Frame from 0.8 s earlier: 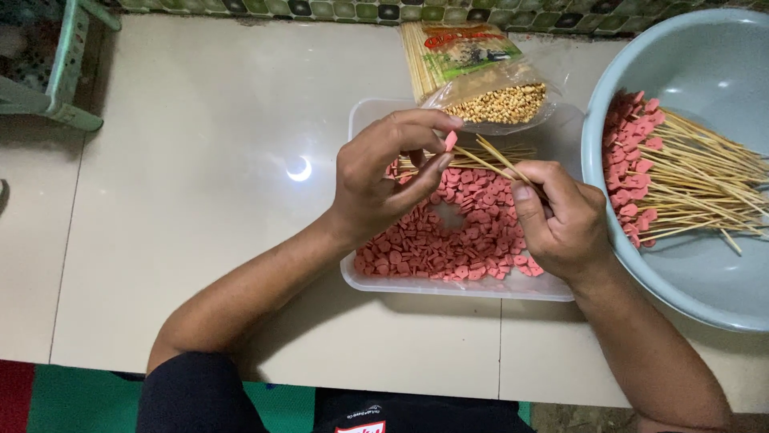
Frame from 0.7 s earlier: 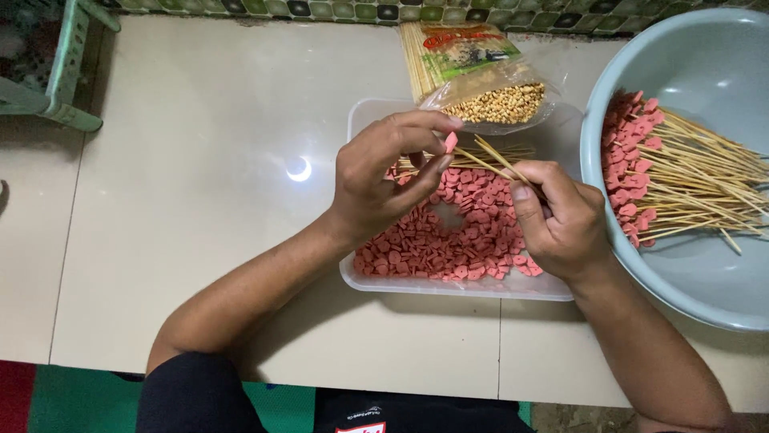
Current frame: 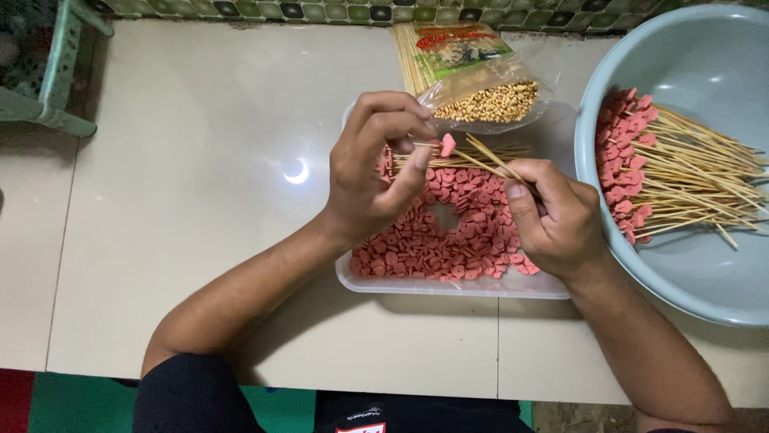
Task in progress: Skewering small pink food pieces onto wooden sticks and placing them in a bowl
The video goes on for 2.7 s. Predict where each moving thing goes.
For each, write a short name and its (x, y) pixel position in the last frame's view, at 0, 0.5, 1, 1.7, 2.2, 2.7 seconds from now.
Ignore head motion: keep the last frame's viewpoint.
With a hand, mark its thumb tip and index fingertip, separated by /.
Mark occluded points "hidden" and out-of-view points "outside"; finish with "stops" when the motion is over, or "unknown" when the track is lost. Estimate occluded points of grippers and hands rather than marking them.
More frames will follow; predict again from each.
small pink food piece: (447, 146) (435, 147) (416, 132) hidden hidden hidden
small bunch of wooden skewers: (500, 166) (497, 161) (481, 171) (481, 177) (479, 173) (475, 168)
left hand: (425, 143)/(426, 136) (427, 142)/(425, 147) (405, 125)/(409, 130) (428, 158)/(435, 141) (420, 154)/(417, 151) (419, 148)/(412, 148)
right hand: (517, 176)/(500, 171) (526, 171)/(503, 167) (497, 184)/(502, 177) (505, 173)/(506, 173) (497, 179)/(493, 174) (493, 176)/(486, 159)

